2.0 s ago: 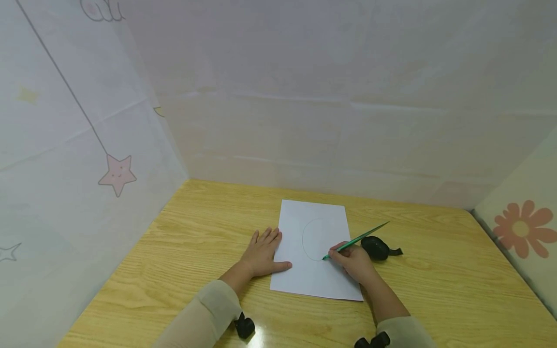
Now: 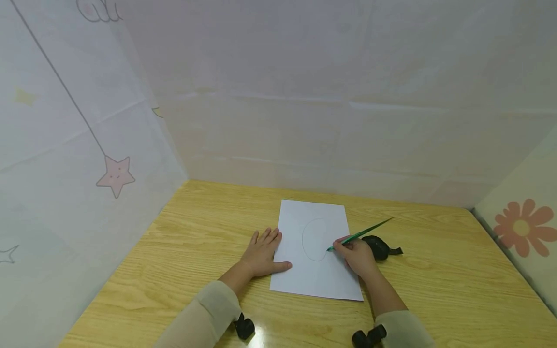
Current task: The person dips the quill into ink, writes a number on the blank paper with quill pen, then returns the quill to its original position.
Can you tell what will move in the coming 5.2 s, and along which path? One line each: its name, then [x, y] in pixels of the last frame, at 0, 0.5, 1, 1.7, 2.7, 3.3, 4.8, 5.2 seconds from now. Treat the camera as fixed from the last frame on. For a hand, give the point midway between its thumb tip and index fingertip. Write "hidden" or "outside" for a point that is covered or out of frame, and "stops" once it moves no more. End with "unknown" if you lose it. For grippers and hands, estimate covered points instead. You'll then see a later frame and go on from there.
green quill pen: [359, 235] [359, 232] [359, 230] [358, 228] [356, 225] [354, 224] [347, 222] [344, 222]
right hand: [341, 246] [341, 243] [341, 241] [341, 238] [338, 234] [337, 233] [329, 231] [327, 230]

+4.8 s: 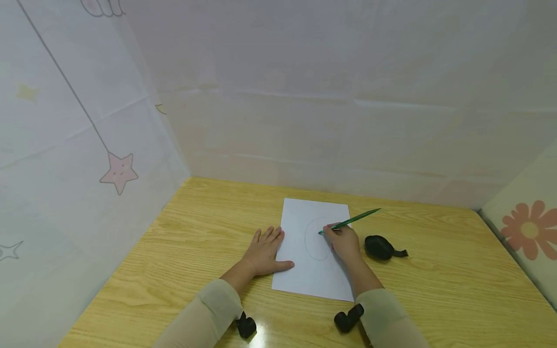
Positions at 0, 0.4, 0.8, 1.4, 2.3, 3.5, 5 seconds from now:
green quill pen: [350, 221] [347, 221] [346, 221] [343, 221] [339, 221] [336, 222] hidden
right hand: [332, 230] [330, 230] [328, 229] [325, 229] [323, 230] [319, 232] unknown

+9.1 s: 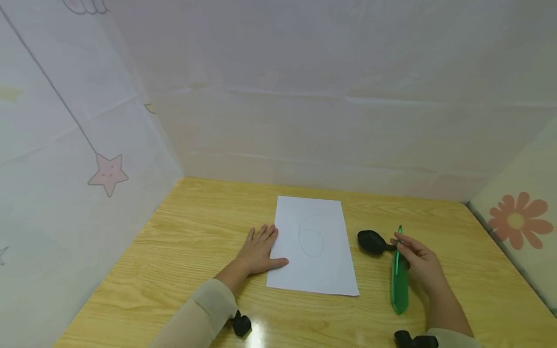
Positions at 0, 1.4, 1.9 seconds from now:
right hand: [403, 238] [402, 252] unknown

